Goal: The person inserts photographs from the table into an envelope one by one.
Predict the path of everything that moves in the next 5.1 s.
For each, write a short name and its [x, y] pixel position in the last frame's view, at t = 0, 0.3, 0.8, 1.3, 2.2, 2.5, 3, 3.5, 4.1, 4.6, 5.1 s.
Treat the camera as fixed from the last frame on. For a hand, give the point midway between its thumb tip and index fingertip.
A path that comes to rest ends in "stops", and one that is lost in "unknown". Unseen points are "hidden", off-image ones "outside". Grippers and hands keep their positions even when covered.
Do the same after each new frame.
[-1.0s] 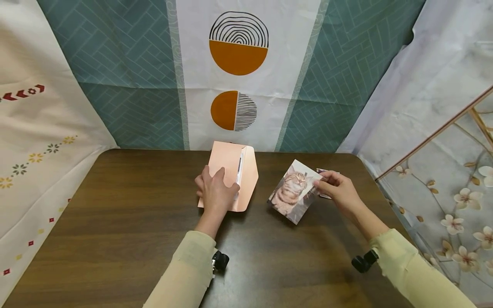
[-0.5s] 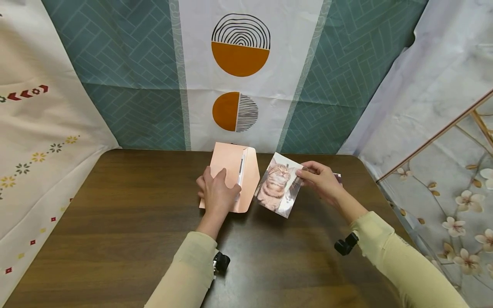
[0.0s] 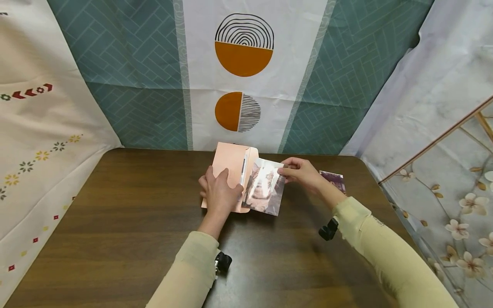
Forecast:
cat photograph: [265, 187] [260, 188] [260, 185] [258, 180] [252, 177] [252, 177] [249, 178] [248, 175] [247, 173] stops
right hand: [277, 169] [269, 170] [267, 167] [264, 160] [261, 161] [259, 162] [252, 162] [249, 162] [247, 160] [253, 159] [289, 157]

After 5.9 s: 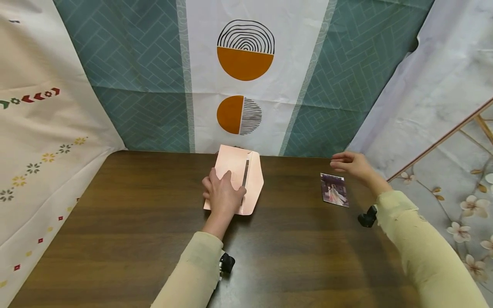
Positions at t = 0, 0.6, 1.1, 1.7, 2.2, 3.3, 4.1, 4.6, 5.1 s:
purple photograph of robed figures: [334, 190] [334, 190] [334, 190] [334, 190] [336, 188] [336, 189] [332, 191] [329, 189] [324, 184]
right hand: [331, 161] [342, 170] [346, 176] [345, 177] [343, 178] [342, 178] [335, 180] [335, 182] [333, 174]

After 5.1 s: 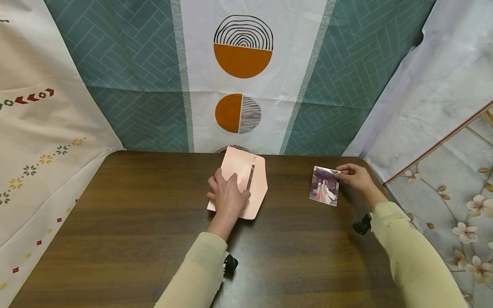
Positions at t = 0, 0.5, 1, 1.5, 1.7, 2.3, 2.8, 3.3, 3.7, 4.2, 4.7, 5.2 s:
purple photograph of robed figures: [324, 186] [313, 176] [295, 174] [277, 179] [272, 183] [268, 184] [261, 182] [260, 182] [260, 181] [259, 181] [257, 179] [255, 177]
right hand: [334, 173] [327, 163] [308, 159] [287, 162] [281, 165] [277, 168] [270, 165] [264, 164] [268, 165] [264, 165] [259, 164] [257, 162]

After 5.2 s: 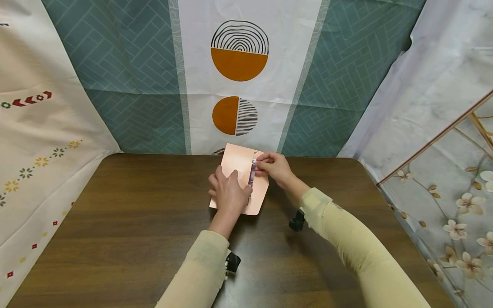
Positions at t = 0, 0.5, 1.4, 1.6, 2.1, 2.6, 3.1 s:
peach envelope: [240, 178] [240, 179] [238, 181] [237, 183] [228, 193] [224, 199] [225, 200]
purple photograph of robed figures: [252, 178] [252, 178] [249, 180] [248, 181] [239, 189] [235, 194] [236, 195]
left hand: [241, 179] [241, 180] [239, 183] [238, 184] [229, 195] [225, 200] [225, 200]
right hand: [254, 163] [255, 165] [251, 166] [252, 166] [261, 173] [269, 181] [273, 184]

